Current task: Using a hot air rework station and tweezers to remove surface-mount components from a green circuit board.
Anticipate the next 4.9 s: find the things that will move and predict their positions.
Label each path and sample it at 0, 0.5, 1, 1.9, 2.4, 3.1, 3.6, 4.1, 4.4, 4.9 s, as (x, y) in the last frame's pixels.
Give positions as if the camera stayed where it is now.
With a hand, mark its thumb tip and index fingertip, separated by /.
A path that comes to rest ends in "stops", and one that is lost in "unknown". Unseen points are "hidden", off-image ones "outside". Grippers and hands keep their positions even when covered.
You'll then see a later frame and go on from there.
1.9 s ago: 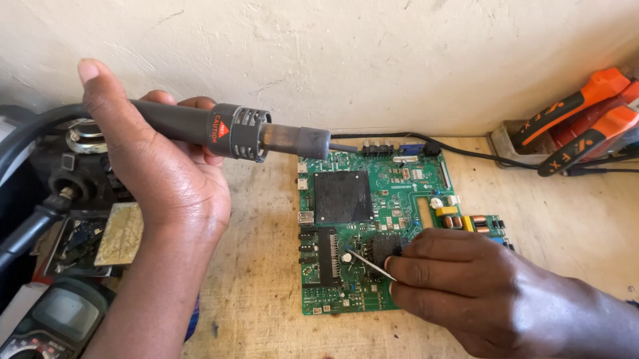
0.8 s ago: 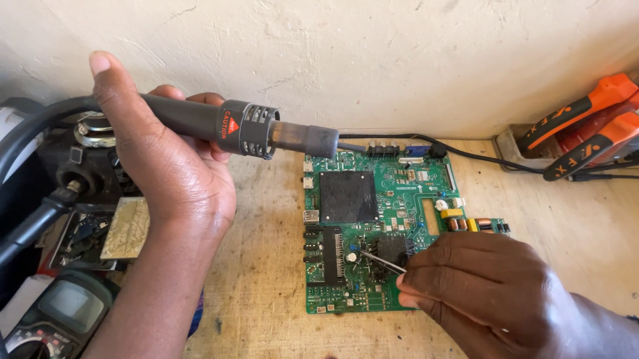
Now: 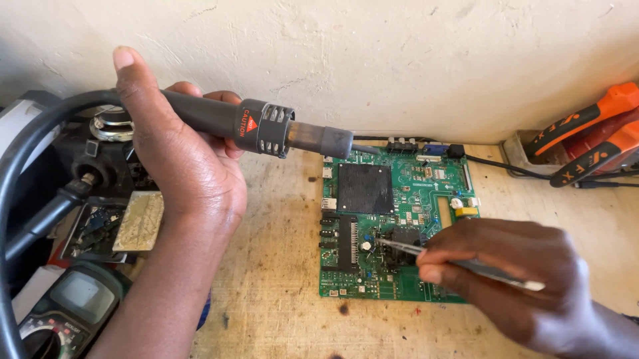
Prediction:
black hot air gun: (234, 121) (237, 122) (245, 117) (269, 73) (266, 52) (348, 121) (328, 120) (323, 117) stops
metal tweezers: (461, 263) (528, 151) (558, 167) (510, 186) (543, 171) (529, 160) (542, 157) (533, 165) (530, 168) (529, 171)
left hand: (119, 63)/(187, 99) (126, 61)/(195, 98) (142, 56)/(210, 89) (237, 15)/(224, 40) outside (315, 34)/(330, 92) (309, 38)/(317, 88) (308, 36)/(313, 86) (309, 40)/(314, 89) (306, 36)/(312, 86)
right hand: (424, 272)/(424, 264) (507, 139)/(489, 140) (534, 140)/(520, 161) (481, 186)/(460, 187) (569, 121)/(509, 180) (498, 168)/(505, 156) (512, 158)/(511, 167) (504, 167)/(502, 171) (497, 171)/(500, 174) (493, 172)/(496, 178)

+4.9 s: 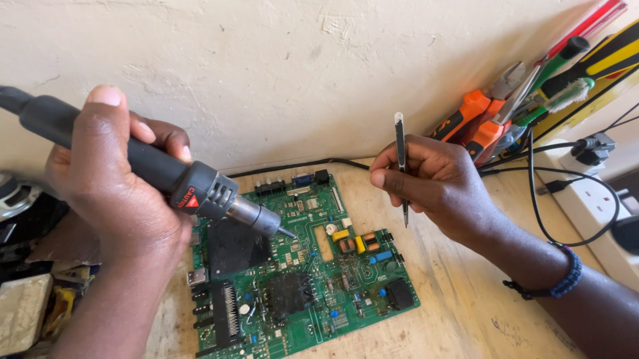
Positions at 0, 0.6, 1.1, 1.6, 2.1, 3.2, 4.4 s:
black hot air gun: (167, 174) (166, 172) (167, 170) (208, 190) (247, 204) (252, 220) (226, 308)
metal tweezers: (402, 169) (405, 169) (409, 169) (395, 205) (398, 247) (397, 270) (399, 273)
left hand: (113, 103)/(146, 147) (108, 99)/(145, 144) (115, 99)/(150, 145) (182, 111)/(210, 147) (252, 136)/(258, 174) (270, 146)/(256, 188) (221, 257)/(233, 267)
right hand: (374, 176)/(378, 180) (376, 176)/(381, 182) (379, 177)/(382, 179) (371, 240)/(373, 225) (364, 281)/(371, 271) (359, 295)/(364, 293) (360, 299)/(365, 297)

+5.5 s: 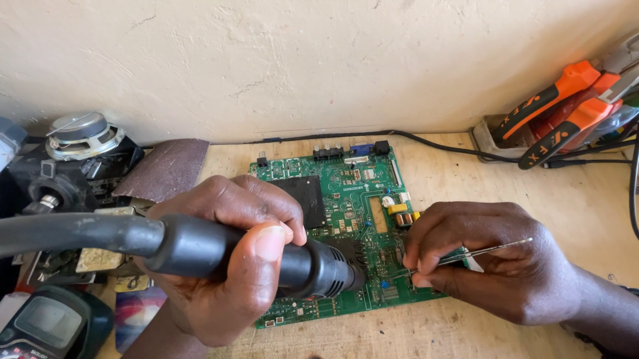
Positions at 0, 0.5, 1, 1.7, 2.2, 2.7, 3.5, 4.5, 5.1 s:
black hot air gun: (285, 266) (284, 265) (283, 264) (284, 264) (281, 263) (281, 260) (275, 255) (271, 262) (269, 250)
metal tweezers: (461, 256) (458, 259) (455, 261) (452, 255) (466, 245) (454, 253) (449, 211) (445, 246) (409, 228)
left hand: (276, 226)/(271, 244) (276, 223)/(270, 240) (274, 226)/(272, 240) (275, 223)/(274, 242) (276, 223)/(275, 236) (273, 221)/(276, 237) (265, 209)/(271, 222) (264, 207)/(267, 227) (254, 195)/(262, 216)
right hand: (415, 279)/(422, 278) (411, 283)/(419, 276) (409, 283)/(413, 277) (407, 281)/(413, 272) (415, 253)/(401, 248) (405, 261)/(407, 258) (393, 223)/(400, 220) (409, 233)/(381, 231) (410, 216)/(389, 210)

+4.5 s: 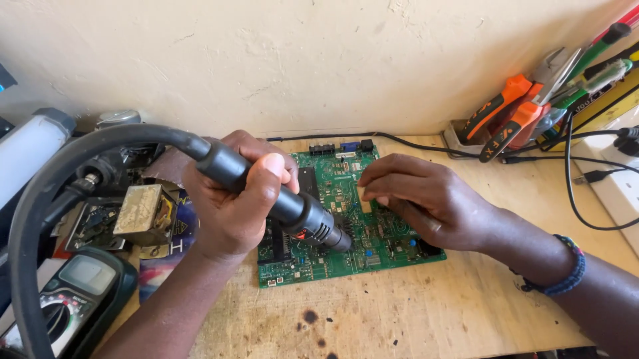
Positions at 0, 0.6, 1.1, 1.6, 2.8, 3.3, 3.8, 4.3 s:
black hot air gun: (281, 203) (279, 196) (276, 160) (279, 189) (279, 198) stops
metal tweezers: (411, 204) (389, 205) (421, 152) (416, 175) (409, 199) stops
left hand: (277, 161)/(278, 179) (270, 152)/(274, 173) (270, 107)/(270, 137) (272, 139)/(279, 170) (270, 153)/(278, 178) stops
right hand: (384, 195)/(364, 197) (390, 196)/(372, 190) (396, 157)/(382, 146) (374, 189)/(376, 184) (371, 227)/(376, 212) (369, 224)/(375, 208) (371, 225)/(376, 209) (373, 224)/(379, 205)

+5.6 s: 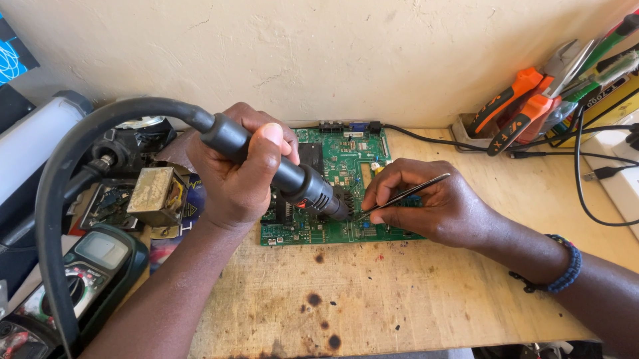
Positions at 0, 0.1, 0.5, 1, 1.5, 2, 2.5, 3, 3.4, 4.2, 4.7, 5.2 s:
black hot air gun: (285, 176) (284, 176) (284, 176) (284, 176) (285, 176) (268, 168) (266, 165) (269, 167) stops
metal tweezers: (402, 195) (402, 196) (402, 196) (402, 196) (402, 195) (416, 173) (426, 148) (451, 136) (468, 121) (445, 124) (444, 126) (465, 105)
left hand: (279, 130)/(286, 155) (279, 129)/(286, 155) (277, 129)/(285, 153) (277, 128)/(285, 155) (278, 130)/(285, 154) (252, 122)/(252, 139) (249, 115)/(252, 135) (252, 118)/(254, 136) (249, 120)/(252, 138) (253, 120)/(254, 139) stops
right hand: (368, 219)/(379, 206) (368, 219)/(379, 206) (367, 218)/(379, 207) (368, 218)/(379, 206) (369, 217)/(378, 206) (382, 194)/(399, 187) (403, 174)/(415, 163) (441, 157)/(447, 140) (432, 149)/(445, 138) (439, 134)/(449, 123) (436, 135)/(452, 127) (436, 127)/(460, 106)

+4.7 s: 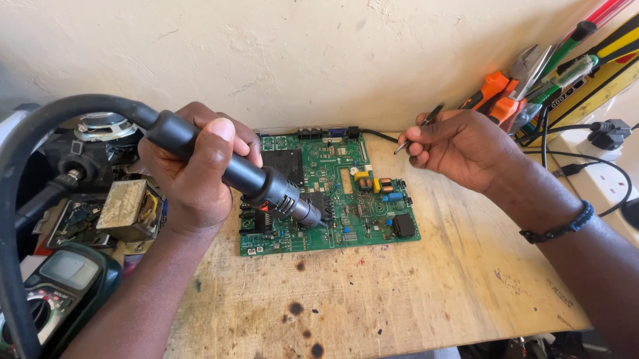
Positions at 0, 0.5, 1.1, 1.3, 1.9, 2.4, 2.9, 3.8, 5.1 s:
metal tweezers: (419, 129) (438, 108) (429, 114) (412, 135) (389, 185) (385, 193) (386, 193) (386, 195) (383, 199)
left hand: (225, 128)/(228, 146) (228, 128)/(229, 147) (231, 129)/(230, 148) (232, 129)/(234, 149) (232, 129)/(235, 149) (233, 131)/(238, 150) (237, 131)/(242, 152) stops
right hand: (412, 137)/(427, 129) (411, 129)/(433, 108) (399, 142)/(417, 118) (383, 163)/(399, 142) (359, 211)/(369, 200) (356, 216)/(361, 207) (356, 217)/(361, 211) stops

